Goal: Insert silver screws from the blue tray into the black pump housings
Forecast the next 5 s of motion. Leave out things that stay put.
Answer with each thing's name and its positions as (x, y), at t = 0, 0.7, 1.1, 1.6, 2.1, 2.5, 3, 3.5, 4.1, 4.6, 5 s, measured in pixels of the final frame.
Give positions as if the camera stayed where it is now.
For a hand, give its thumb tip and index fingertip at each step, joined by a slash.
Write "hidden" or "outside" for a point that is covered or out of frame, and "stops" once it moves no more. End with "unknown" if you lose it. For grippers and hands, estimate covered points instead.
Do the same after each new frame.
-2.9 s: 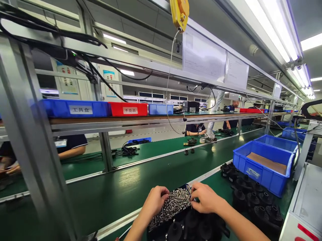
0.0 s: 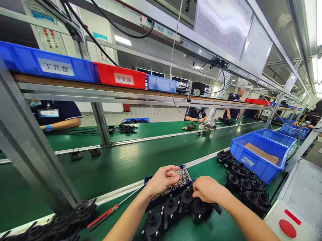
small bunch of silver screws: hidden hidden hidden hidden hidden hidden hidden hidden hidden (164, 177) (166, 170)
left hand: (181, 180)/(181, 170) (180, 177)/(179, 168) (180, 178)/(179, 168) (179, 178)/(178, 168) (179, 178)/(179, 169) (180, 178)/(180, 169) (184, 180)/(184, 172) (165, 188)/(169, 179) (164, 185)/(168, 183) (162, 179)/(164, 181) (171, 172)/(169, 175)
right hand: (194, 194)/(196, 196) (186, 200)/(187, 205) (186, 201)/(187, 207) (184, 204)/(185, 209) (182, 190)/(182, 193) (179, 193)/(181, 195) (180, 186)/(179, 181) (212, 201)/(208, 203) (206, 193)/(200, 183) (204, 195)/(193, 185) (193, 192)/(188, 187)

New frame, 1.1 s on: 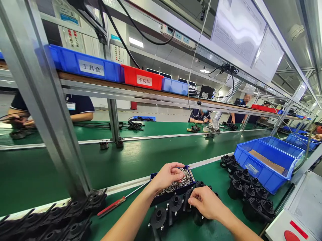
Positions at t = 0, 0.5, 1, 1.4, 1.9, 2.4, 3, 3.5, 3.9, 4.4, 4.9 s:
small bunch of silver screws: (181, 171) (180, 171) (181, 171) (181, 172) (187, 177) hidden hidden hidden hidden hidden hidden
small bunch of silver screws: hidden hidden hidden hidden hidden hidden hidden (170, 175) (173, 169) (191, 186) (204, 204)
left hand: (187, 176)/(185, 168) (186, 177)/(184, 168) (186, 177)/(185, 168) (187, 177)/(186, 168) (191, 179)/(190, 171) (170, 185)/(174, 177) (169, 183)/(172, 182) (167, 177)/(169, 179) (178, 171)/(175, 173) (196, 187)/(191, 188) (202, 209)/(208, 201)
right hand: (190, 201)/(191, 206) (189, 203)/(189, 208) (187, 189)/(187, 192) (183, 191)/(185, 194) (187, 184)/(185, 180) (216, 203)/(212, 205) (211, 195)/(205, 184) (208, 197)/(198, 185) (198, 192)/(194, 187) (192, 192)/(190, 194) (213, 219)/(210, 213)

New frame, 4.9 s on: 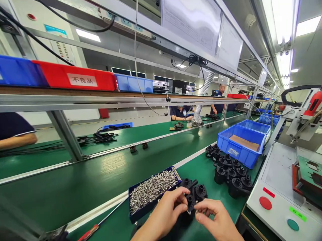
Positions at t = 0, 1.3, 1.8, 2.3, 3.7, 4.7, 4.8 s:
small bunch of silver screws: hidden hidden hidden (156, 176) (183, 195) (188, 195) (188, 195)
left hand: (185, 206)/(191, 196) (181, 201)/(191, 200) (158, 192)/(166, 183) (161, 177)/(160, 176) (186, 191)/(184, 184) (192, 197)/(188, 191) (192, 197)/(188, 191)
right hand: (197, 212)/(194, 207) (206, 203)/(198, 196) (205, 206)/(201, 195) (206, 207)/(202, 203) (211, 195)/(206, 198) (190, 203)/(184, 201) (190, 205)/(184, 204)

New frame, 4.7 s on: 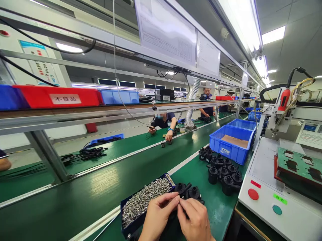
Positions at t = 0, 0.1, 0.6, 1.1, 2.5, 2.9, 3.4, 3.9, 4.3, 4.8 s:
small bunch of silver screws: (178, 197) (179, 197) (166, 187) (165, 187) (171, 196) (165, 195) (167, 196) (165, 191) (166, 191) hidden
left hand: (181, 198)/(179, 194) (181, 198)/(179, 194) (167, 189)/(167, 186) (167, 188)/(167, 186) (172, 198)/(170, 197) (172, 205)/(171, 194) (170, 197)/(169, 197) (169, 197)/(168, 186) (169, 196)/(172, 183) (155, 190)/(156, 180)
right hand: (181, 205)/(175, 204) (181, 207)/(176, 207) (201, 183)/(200, 187) (206, 188)/(204, 194) (175, 196)/(170, 192) (185, 178)/(185, 183) (186, 180)/(186, 182) (167, 201)/(161, 195) (170, 195)/(166, 200) (172, 189)/(171, 191)

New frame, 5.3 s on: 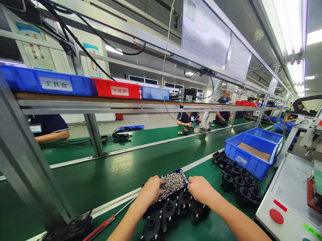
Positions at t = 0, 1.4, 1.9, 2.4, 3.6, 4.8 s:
left hand: (161, 192)/(164, 187) (180, 187)/(177, 184) (176, 183)/(176, 177) (177, 183)/(176, 177) (175, 236)/(181, 221) (150, 201)/(154, 202)
right hand: (192, 189)/(191, 193) (185, 188)/(182, 184) (193, 175)/(193, 179) (192, 179)/(193, 180) outside/(198, 240) (183, 239)/(177, 230)

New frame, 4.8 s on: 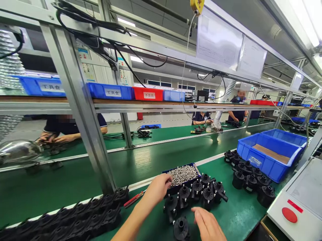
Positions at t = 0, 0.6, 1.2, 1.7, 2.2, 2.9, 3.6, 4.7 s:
silver screw: hidden hidden (195, 222) (196, 219) (187, 213) (184, 216) stops
small bunch of silver screws: hidden hidden hidden (172, 172) (173, 178) (175, 185) (179, 191) (181, 197)
left hand: (169, 183)/(172, 184) (174, 185)/(178, 179) (174, 178)/(177, 179) (174, 173)/(174, 173) (176, 180)/(174, 179) (177, 187)/(175, 187) (182, 195)/(180, 193) (184, 197)/(182, 194)
right hand: (196, 216)/(191, 209) (194, 203)/(188, 189) (202, 227)/(196, 223) (199, 221)/(195, 222) (189, 207)/(187, 211) (192, 210)/(187, 213) (187, 226)/(190, 231) (187, 232)/(189, 240)

